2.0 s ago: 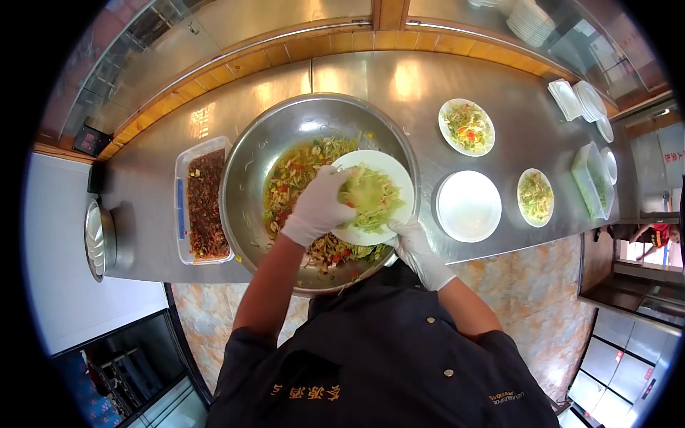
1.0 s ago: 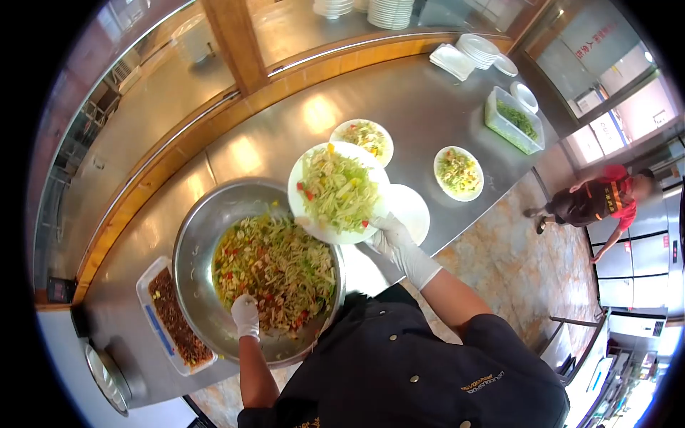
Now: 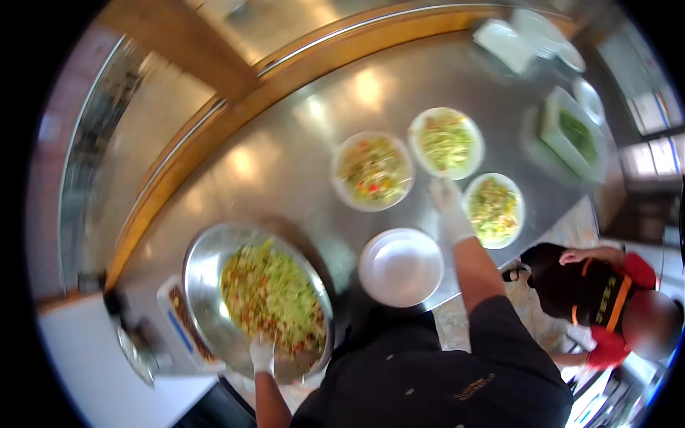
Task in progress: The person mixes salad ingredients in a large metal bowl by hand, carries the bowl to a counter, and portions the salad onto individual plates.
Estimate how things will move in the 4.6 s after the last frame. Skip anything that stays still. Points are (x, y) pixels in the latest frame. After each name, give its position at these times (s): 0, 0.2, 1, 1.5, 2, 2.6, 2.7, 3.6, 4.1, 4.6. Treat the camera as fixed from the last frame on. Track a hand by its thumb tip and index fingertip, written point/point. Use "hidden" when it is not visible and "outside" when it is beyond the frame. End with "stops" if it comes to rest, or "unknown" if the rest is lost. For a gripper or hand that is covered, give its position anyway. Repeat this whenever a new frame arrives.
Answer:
round white plate: (401, 267) (401, 267) (368, 310) (279, 320) (291, 312) (292, 306) (292, 309) (289, 311) (284, 310) (263, 319)
shredded vegetable and meat salad: (273, 297) (275, 299) (262, 321) (246, 333) (248, 320) (233, 350) (225, 355) (250, 313) (242, 332) (214, 354)
left hand: (272, 337)/(265, 329) (258, 327)/(242, 318) (295, 347)/(284, 314) (288, 362)/(276, 328) (286, 358)/(276, 330) (255, 360)/(255, 338) (261, 358)/(260, 335) (318, 334)/(315, 313) (260, 342)/(258, 321) (253, 341)/(242, 318)
right hand: (438, 183)/(439, 174) (441, 240)/(439, 241) (395, 319)/(404, 310) (311, 343)/(311, 333) (312, 323)/(315, 307) (313, 327)/(317, 307) (314, 329)/(315, 308) (313, 332)/(314, 310) (306, 332)/(306, 310) (285, 334)/(279, 319)

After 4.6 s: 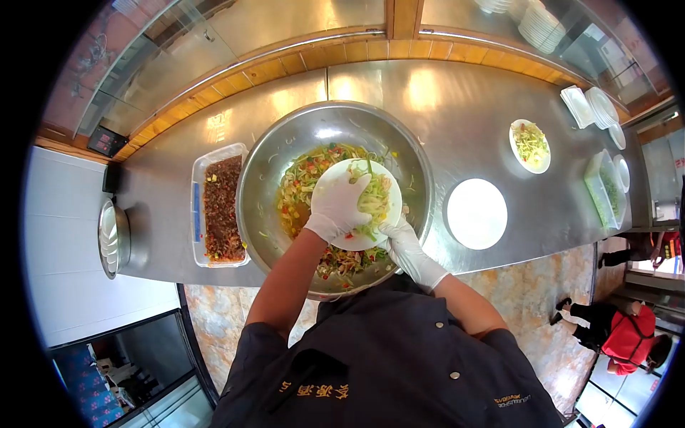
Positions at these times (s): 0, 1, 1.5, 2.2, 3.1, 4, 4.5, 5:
round white plate: (358, 204) (502, 189) (504, 200) (493, 198) (532, 220) (533, 215) (533, 215) hidden
round white plate: (476, 214) (476, 214) (476, 214) (476, 214) (476, 214) (484, 214) (443, 200) (395, 206)
shredded vegetable and meat salad: (305, 203) (347, 206) (361, 204) (440, 190) (440, 190) (348, 174) (326, 209) (302, 225)
left hand: (360, 209)/(362, 178) (328, 245)/(329, 236) (345, 228)/(346, 222) (507, 198)/(520, 183) (316, 249)/(311, 242) (388, 203)/(381, 176) (374, 267)/(376, 247) (358, 232)/(365, 203)
right hand: (382, 223)/(380, 208) (515, 225)/(516, 208) (519, 230)/(520, 215) (505, 225)/(499, 212) (526, 240)/(527, 234) (500, 241)/(506, 229) (462, 229)/(466, 220) (417, 229)/(416, 218)

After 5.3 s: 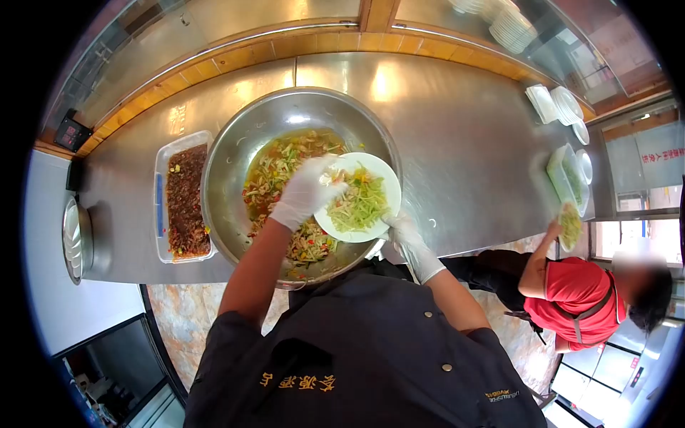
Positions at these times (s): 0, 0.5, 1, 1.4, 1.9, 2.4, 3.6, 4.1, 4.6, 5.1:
round white plate: (356, 197) (359, 193) (363, 189) (361, 193) (365, 181) (383, 172) (348, 180) (435, 172) (475, 196) (479, 196)
shredded vegetable and meat salad: (289, 193) (290, 189) (297, 195) (302, 183) (295, 191) (296, 200) (296, 188) (308, 190) (305, 193) (303, 195)
left hand: (342, 187)/(336, 161) (343, 252)/(327, 228) (313, 235)/(321, 226) (367, 194)/(368, 168) (275, 165)/(254, 151) (355, 239)/(346, 218) (327, 153)/(318, 142) (302, 227)/(296, 198) (232, 255)/(221, 247) (239, 262)/(236, 249)
right hand: (383, 214)/(380, 203) (386, 214)/(383, 200) (388, 214)/(385, 202) (384, 215)/(381, 203) (394, 210)/(392, 197) (413, 199)/(409, 188) (373, 205)/(366, 195) (451, 207)/(447, 193) (479, 221)/(475, 213) (400, 224)/(389, 223)

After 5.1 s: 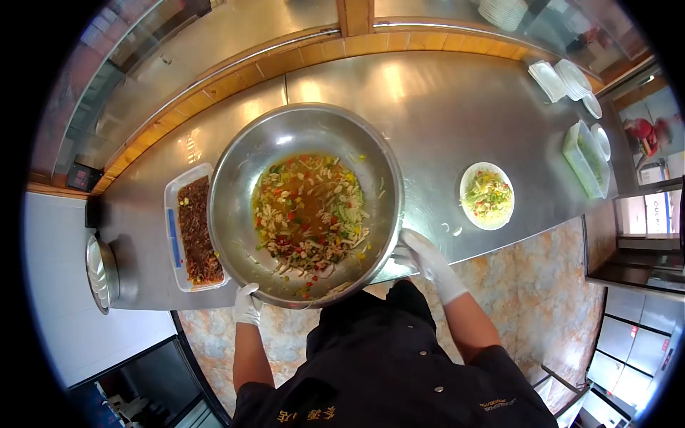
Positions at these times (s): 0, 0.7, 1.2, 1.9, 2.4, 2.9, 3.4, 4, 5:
large metal mixing bowl: (306, 205) (398, 202) (524, 261) (502, 308) (483, 325) (465, 314) (461, 299) (468, 336) (463, 341)
shredded vegetable and meat salad: (309, 214) (370, 204) (496, 275) (500, 309) (490, 319) (472, 325) (470, 313) (478, 317) (448, 318)
left hand: (253, 286)/(250, 274) (284, 280)/(287, 256) (441, 280)/(451, 260) (440, 247)/(460, 240) (435, 241)/(448, 241) (447, 216)/(458, 221) (395, 238)/(418, 240) (408, 310)/(415, 315) (447, 340)/(457, 342)
right hand: (404, 237)/(396, 235) (456, 309)/(462, 295) (512, 346)/(519, 336) (438, 378)/(449, 374) (407, 381)/(415, 382) (384, 363)/(389, 364) (390, 318)/(392, 319) (394, 361)/(397, 345) (294, 346)/(298, 341)

